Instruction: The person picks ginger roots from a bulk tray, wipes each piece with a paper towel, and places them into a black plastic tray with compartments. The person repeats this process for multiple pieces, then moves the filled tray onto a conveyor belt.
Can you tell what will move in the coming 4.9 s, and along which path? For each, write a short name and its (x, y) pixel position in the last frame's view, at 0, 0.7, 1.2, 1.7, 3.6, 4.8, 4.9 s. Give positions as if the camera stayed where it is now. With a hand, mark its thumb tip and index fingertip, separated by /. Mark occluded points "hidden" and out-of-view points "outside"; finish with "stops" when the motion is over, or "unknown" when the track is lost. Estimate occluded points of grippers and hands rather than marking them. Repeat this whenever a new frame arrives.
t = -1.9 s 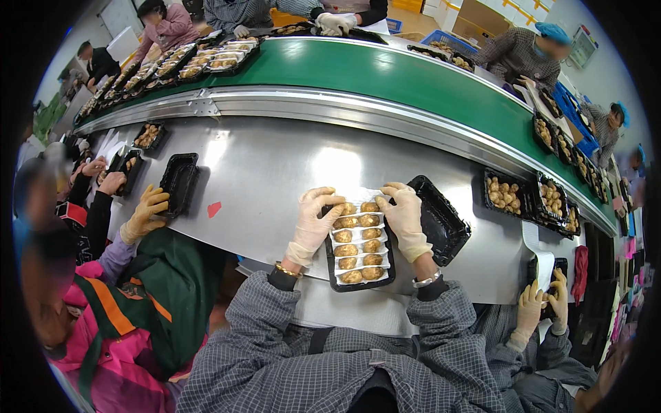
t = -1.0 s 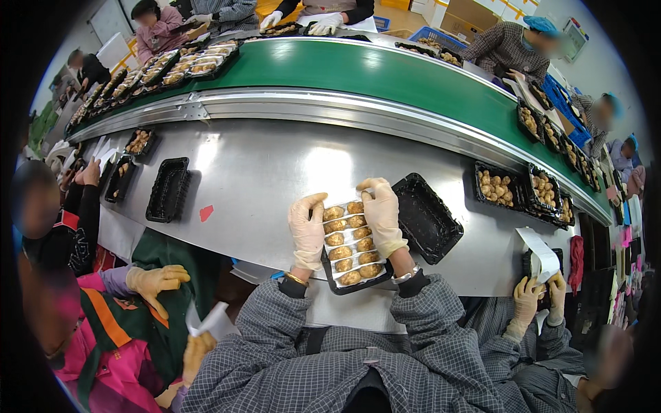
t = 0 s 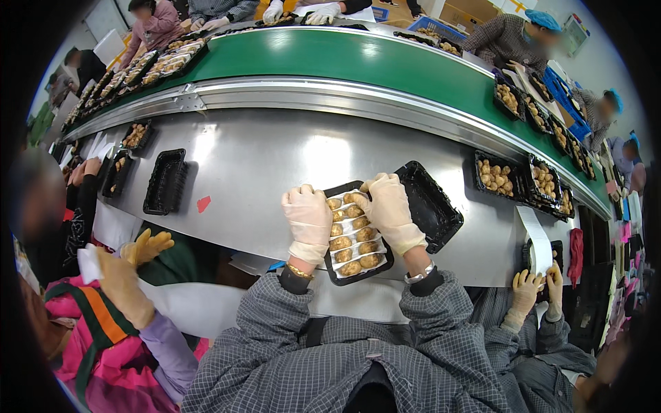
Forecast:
black tray of ginger in paper-lined rows: (353, 234) (354, 232) (355, 228) (345, 227) (351, 39) stops
black tray of loose ginger: (507, 99) (507, 99) (507, 99) (507, 99) (508, 90) (222, 136) (202, 142)
black tray of loose ginger: (535, 114) (535, 114) (535, 114) (535, 114) (529, 109) (321, 149) (286, 153)
left hand: (319, 200)/(320, 199) (321, 198)/(318, 184) (386, 233)/(367, 197) (299, 165)/(295, 150) (491, 105)/(485, 99) (230, 164)/(229, 162) (222, 164)/(216, 158)
right hand: (356, 196)/(366, 194) (371, 192)/(379, 185) (395, 254)/(392, 248) (390, 247)/(386, 246) (532, 131)/(535, 126) (355, 158)/(356, 167) (316, 162)/(318, 168)

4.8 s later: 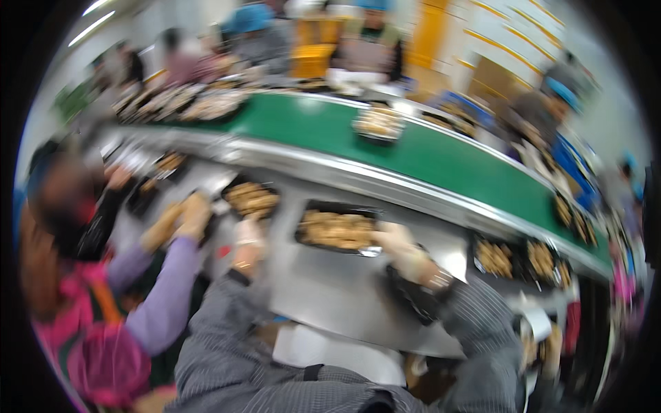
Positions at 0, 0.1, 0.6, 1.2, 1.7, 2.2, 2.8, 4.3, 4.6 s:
black tray of loose ginger: (251, 199) (231, 198) (204, 179) stops
black tray of loose ginger: (338, 229) (305, 226) (246, 193) stops
black tray of loose ginger: (563, 210) (563, 210) (563, 210) (552, 202) (544, 188) (503, 192) (416, 190) (301, 205) (294, 201)
black tray of loose ginger: (579, 226) (579, 226) (579, 226) (579, 226) (579, 226) (579, 226) (575, 220) (375, 218) (356, 219)
left hand: (253, 224)/(252, 221) (244, 221)/(239, 213) (229, 218)/(225, 211) (275, 230)/(272, 215) (469, 201)/(466, 196) (478, 184)/(470, 186) (389, 190)/(386, 184) (300, 214)/(306, 221) (291, 213)/(293, 218)
right hand: (366, 238)/(366, 245) (331, 236)/(332, 241) (320, 195)/(317, 185) (557, 207)/(554, 210) (547, 200)/(545, 198) (532, 201)/(534, 199) (574, 231)/(575, 229) (400, 239)/(401, 230) (381, 240)/(379, 231)

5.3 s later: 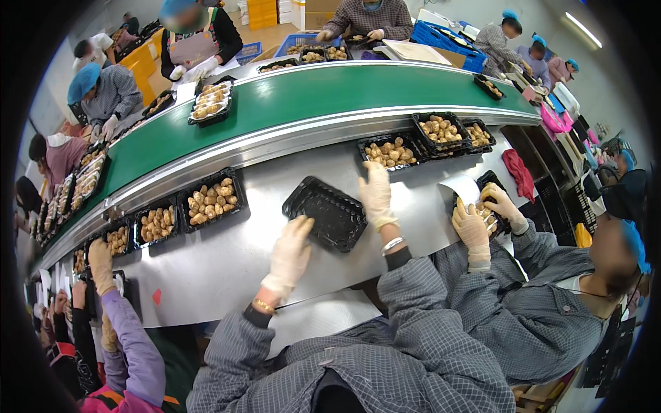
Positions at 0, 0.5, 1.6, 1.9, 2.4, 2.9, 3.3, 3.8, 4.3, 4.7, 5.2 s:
black plastic packing tray: (326, 214) (273, 277) (256, 255) stops
black tray of loose ginger: (390, 153) (380, 161) (323, 230) stops
white paper towel: hidden hidden hidden (260, 395) (263, 395) (224, 386) (218, 350) (259, 343) (280, 326) (267, 299) (354, 264)
left hand: (307, 244)/(311, 221) (264, 309)/(271, 295) (231, 351)/(229, 342) (267, 397)/(256, 396) (266, 386)/(266, 386) (235, 389)/(228, 388) (220, 368)/(215, 362) (264, 363)/(265, 326) (289, 337)/(287, 327) (314, 369)/(317, 350) (285, 366)/(273, 344)
right hand: (360, 178)/(366, 163) (373, 183)/(374, 178) (383, 247)/(375, 230) (366, 263)/(358, 257) (352, 272)/(342, 270) (291, 364)/(269, 317) (256, 360)/(253, 352) (268, 326)/(260, 309) (285, 360)/(259, 321) (251, 279)/(226, 283) (423, 205)/(393, 213)

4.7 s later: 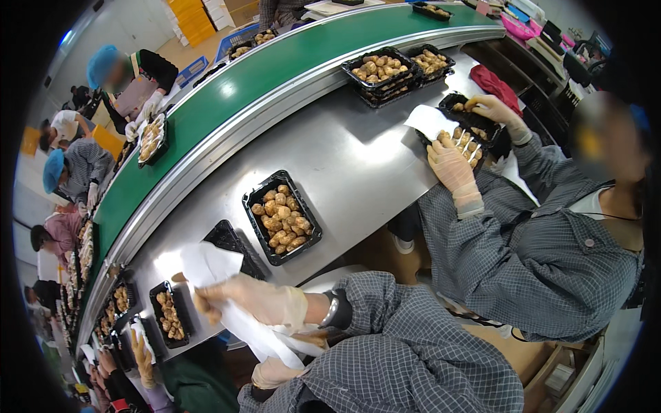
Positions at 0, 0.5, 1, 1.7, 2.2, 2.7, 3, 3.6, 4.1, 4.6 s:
black plastic packing tray: (231, 251) (231, 251) (231, 251) (231, 251) (231, 251) (235, 277) (229, 269) (231, 266) (236, 258) (232, 262)
white paper towel: (236, 305) (313, 245) (273, 315) (277, 289) (245, 295) (218, 270) (225, 274) (227, 270) (225, 258) (226, 258)
left hand: (312, 362)/(312, 340) (286, 362)/(269, 344) (275, 336)/(290, 313) (275, 302)/(259, 279) (278, 321)/(233, 300) (228, 280)/(192, 269) (233, 290)/(209, 275) (250, 305)/(239, 281) (243, 297)/(238, 283) (227, 247)/(223, 235)
right hand: (201, 293)/(187, 301) (351, 158)/(322, 180) (318, 310)/(288, 293) (279, 294)/(262, 276) (241, 293)/(242, 245) (208, 239)/(207, 232) (212, 244)/(213, 242) (210, 241)/(195, 226) (230, 266)/(221, 244) (236, 268)/(226, 250)

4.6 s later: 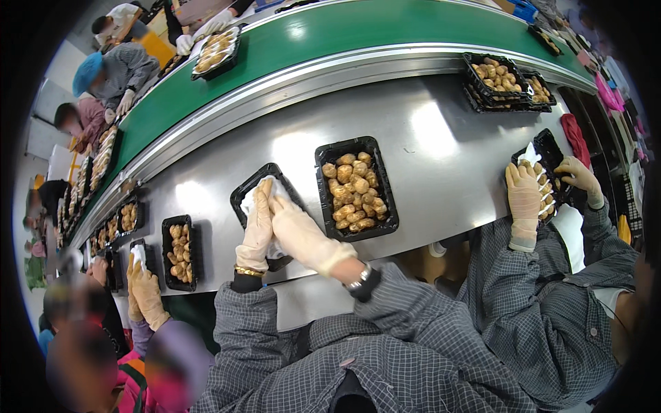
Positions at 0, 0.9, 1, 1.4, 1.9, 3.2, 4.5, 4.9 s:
black plastic packing tray: (272, 214) (284, 221) (285, 219) (290, 222) (298, 225) (297, 225) stops
black tray of loose ginger: (355, 189) (373, 169) stops
white paper towel: (266, 209) (284, 219) (285, 217) (292, 221) (298, 222) (296, 219) stops
small ginger piece: hidden hidden hidden (384, 190) (357, 196) (313, 193) (287, 184) (291, 190)
left hand: (272, 197)/(269, 180) (296, 216)/(286, 187) (295, 215)/(286, 186) (291, 217)/(286, 203) (308, 235)/(300, 195) (308, 226)/(286, 206) (299, 214)/(286, 194) (301, 218)/(287, 194)
right hand: (277, 224)/(272, 201) (401, 167)/(406, 160) (407, 162)/(411, 153) (385, 193)/(384, 184) (349, 204)/(347, 191) (315, 210)/(311, 201) (286, 203)/(281, 192) (288, 200)/(288, 188)

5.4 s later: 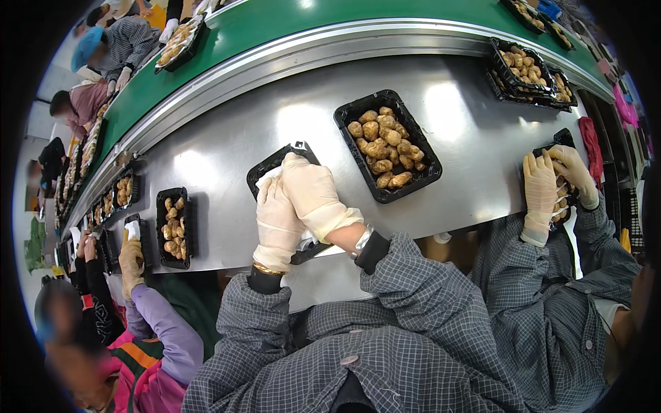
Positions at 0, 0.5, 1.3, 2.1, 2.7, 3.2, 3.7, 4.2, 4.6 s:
white paper towel: (283, 193) (298, 199) stops
small ginger piece: hidden hidden (387, 113) (397, 108) (406, 111) (398, 130) (392, 149) (324, 198) (319, 209)
left hand: (308, 202)/(294, 173) (319, 214)/(297, 167) (322, 218)/(297, 170) (321, 217)/(298, 170) (320, 216)/(297, 169) (319, 214)/(297, 168) (320, 213)/(297, 168) (320, 207)/(300, 166) (314, 209)/(299, 165)
right hand: (292, 172)/(297, 165) (408, 163)/(410, 141) (400, 116)/(394, 108) (397, 115)/(390, 103) (414, 115)/(404, 105) (404, 135)/(403, 106) (394, 145)/(387, 133) (325, 201)/(320, 180) (318, 215)/(320, 207)

